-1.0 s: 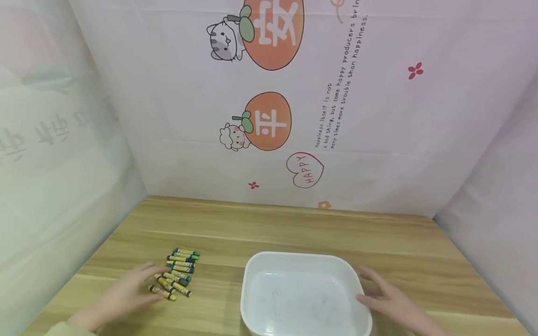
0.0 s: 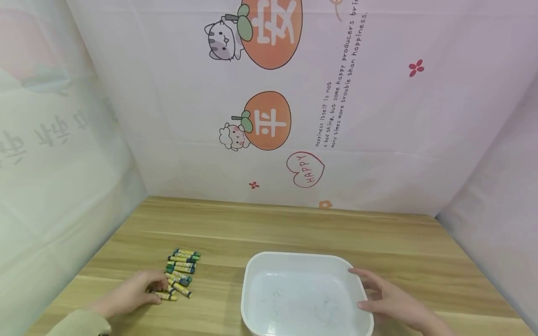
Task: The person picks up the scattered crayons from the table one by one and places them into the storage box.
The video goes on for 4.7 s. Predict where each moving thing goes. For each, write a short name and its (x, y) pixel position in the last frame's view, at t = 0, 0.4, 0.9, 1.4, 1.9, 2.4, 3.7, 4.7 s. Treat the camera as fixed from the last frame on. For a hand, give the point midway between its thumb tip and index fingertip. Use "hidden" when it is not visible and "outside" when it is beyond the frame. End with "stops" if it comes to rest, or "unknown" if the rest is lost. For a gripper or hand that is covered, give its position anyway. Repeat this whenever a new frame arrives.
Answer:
yellow crayon with dark bands: (164, 296) (162, 291) (206, 268) (289, 260) (327, 281) (326, 290) stops
left hand: (170, 298) (171, 294) (210, 271) (294, 263) (327, 283) (328, 290) (328, 284) (255, 280)

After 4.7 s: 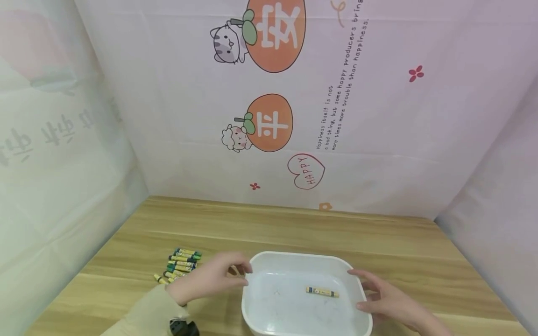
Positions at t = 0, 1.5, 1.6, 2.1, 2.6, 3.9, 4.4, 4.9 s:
pale yellow crayon: (162, 281) (166, 286) (164, 286) (159, 293) (166, 289) (283, 255) (318, 284) (326, 294)
left hand: (256, 279) (176, 293) (174, 295) (173, 296) (178, 292) (296, 261) (329, 288) (336, 299)

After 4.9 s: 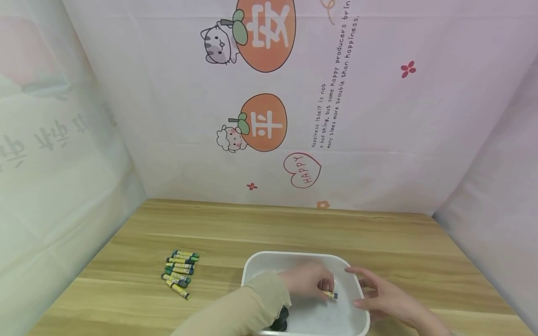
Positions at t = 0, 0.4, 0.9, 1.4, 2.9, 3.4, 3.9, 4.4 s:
left hand: (334, 297) (332, 296) (332, 285) (316, 273) (206, 280) (191, 290) (187, 296) (189, 298)

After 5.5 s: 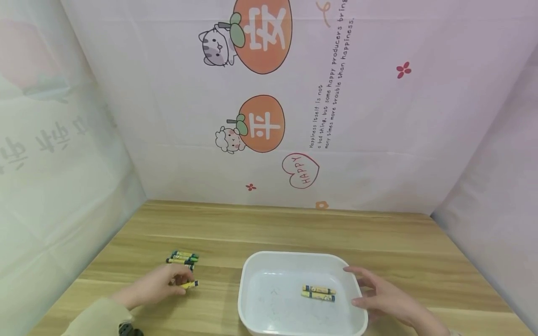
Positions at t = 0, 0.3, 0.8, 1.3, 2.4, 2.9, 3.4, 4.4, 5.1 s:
golden yellow crayon: (186, 286) (199, 276) (237, 261) (293, 255) (320, 299) (317, 305) stops
left hand: (197, 289) (211, 278) (249, 263) (304, 257) (329, 302) (331, 293) (321, 281) (264, 275) (204, 274)

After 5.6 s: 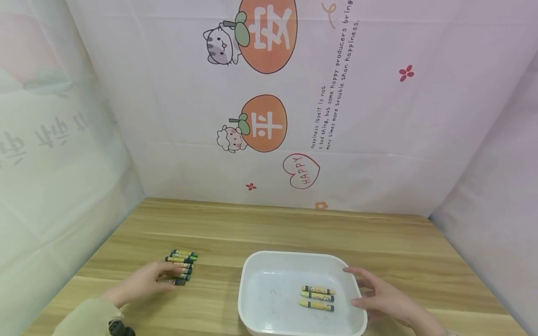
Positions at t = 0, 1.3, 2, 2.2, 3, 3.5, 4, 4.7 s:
dark blue crayon: (171, 281) (171, 290) (199, 265) (216, 262) (304, 281) (318, 301) (308, 330) (308, 330)
left hand: (187, 283) (182, 292) (210, 266) (227, 264) (312, 285) (325, 306) (325, 307) (324, 285)

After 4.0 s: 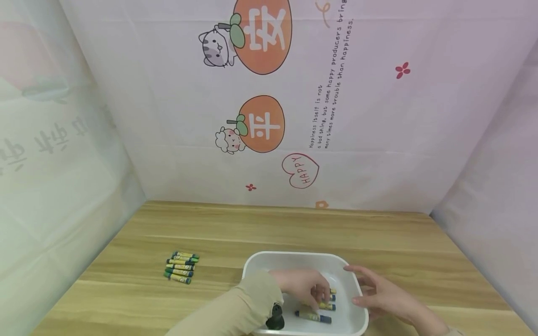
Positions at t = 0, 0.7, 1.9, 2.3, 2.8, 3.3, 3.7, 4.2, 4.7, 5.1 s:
green crayon with yellow wrapper: (177, 277) (177, 277) (177, 277) (177, 277) (177, 277) (177, 278) (172, 281) (168, 285) (180, 282) (203, 275)
left hand: (327, 306) (325, 284) (257, 274) (232, 274) (194, 279) (189, 283) (185, 285) (180, 287) (192, 284) (215, 277)

